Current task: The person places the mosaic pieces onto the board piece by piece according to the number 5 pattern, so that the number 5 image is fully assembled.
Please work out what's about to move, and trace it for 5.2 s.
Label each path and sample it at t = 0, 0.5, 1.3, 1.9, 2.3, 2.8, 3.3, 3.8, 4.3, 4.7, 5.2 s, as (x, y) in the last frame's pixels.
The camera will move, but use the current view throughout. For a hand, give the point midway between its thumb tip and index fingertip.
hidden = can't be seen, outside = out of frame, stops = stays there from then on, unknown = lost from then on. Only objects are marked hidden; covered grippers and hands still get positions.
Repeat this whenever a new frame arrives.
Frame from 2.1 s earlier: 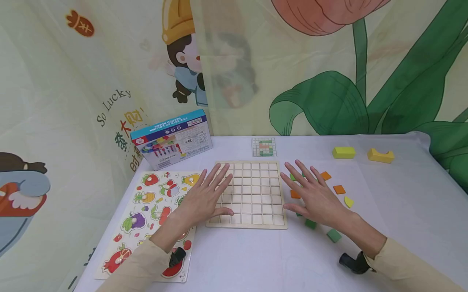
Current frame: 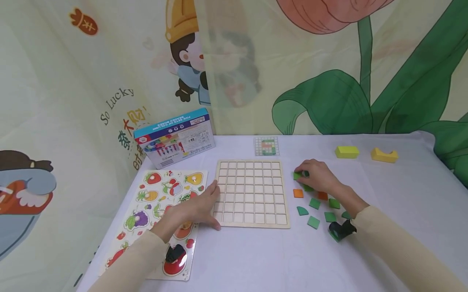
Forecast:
light green square tile: (298, 175) (281, 174) (267, 172) stops
light green square tile: hidden hidden (322, 182) (322, 182) (322, 182) (322, 182) (322, 183) (307, 173) (274, 173) (263, 171) (261, 173)
right hand: (295, 177) (279, 176) (265, 173) (269, 172) (293, 166) (322, 180) (323, 185) (308, 176) (275, 173) (263, 173) (261, 174)

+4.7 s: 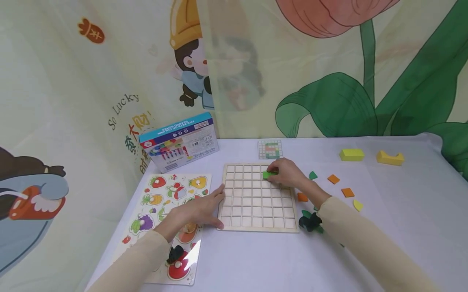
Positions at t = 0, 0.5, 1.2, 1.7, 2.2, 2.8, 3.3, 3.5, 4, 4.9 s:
light green square tile: hidden hidden hidden hidden (313, 190) (312, 189) (283, 177) (268, 175) (256, 175) (257, 175)
right hand: (267, 176) (265, 177) (272, 173) (299, 184) (313, 192) (312, 190) (284, 179) (268, 176) (255, 176) (257, 174)

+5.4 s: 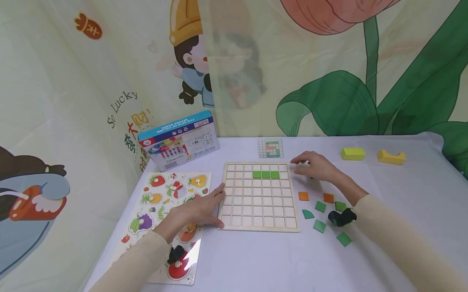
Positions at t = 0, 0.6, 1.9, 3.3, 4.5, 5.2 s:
dark green quarter-circle tile: (313, 174) (313, 174) (264, 170) (247, 175) stops
right hand: (292, 167) (312, 173) (263, 170) (247, 175) (331, 176) (334, 179)

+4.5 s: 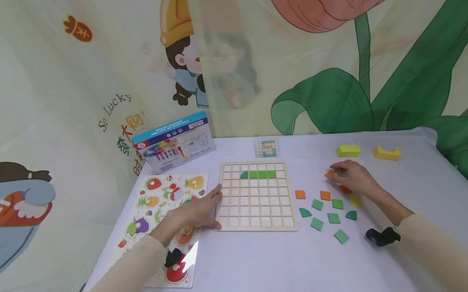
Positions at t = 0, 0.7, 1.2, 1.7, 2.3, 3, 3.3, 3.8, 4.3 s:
orange square tile: (330, 174) (329, 175) (289, 173) (245, 182) stops
right hand: (328, 174) (330, 177) (290, 173) (246, 184) (244, 184) (245, 182) (260, 178) (297, 190) (299, 196)

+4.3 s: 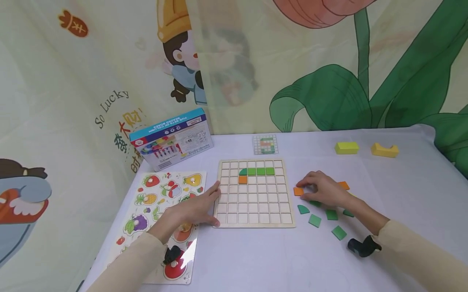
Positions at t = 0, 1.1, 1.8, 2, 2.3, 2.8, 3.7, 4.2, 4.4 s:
orange square tile: (298, 191) (255, 186) (243, 188) stops
right hand: (298, 193) (255, 188) (242, 189) (242, 189) (242, 189) (245, 187) (317, 192) (321, 193) (321, 192)

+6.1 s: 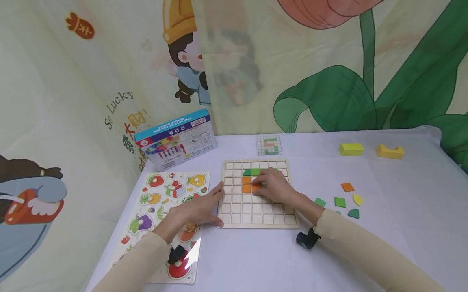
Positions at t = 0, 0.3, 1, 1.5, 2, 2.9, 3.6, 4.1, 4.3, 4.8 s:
orange square tile: (347, 187) (347, 187) (347, 187) (347, 187) (347, 187) (294, 180) (265, 189) stops
right hand: (251, 190) (253, 191) (290, 181) (343, 186) (346, 188) (293, 182) (264, 190) (268, 190) (280, 187) (328, 189)

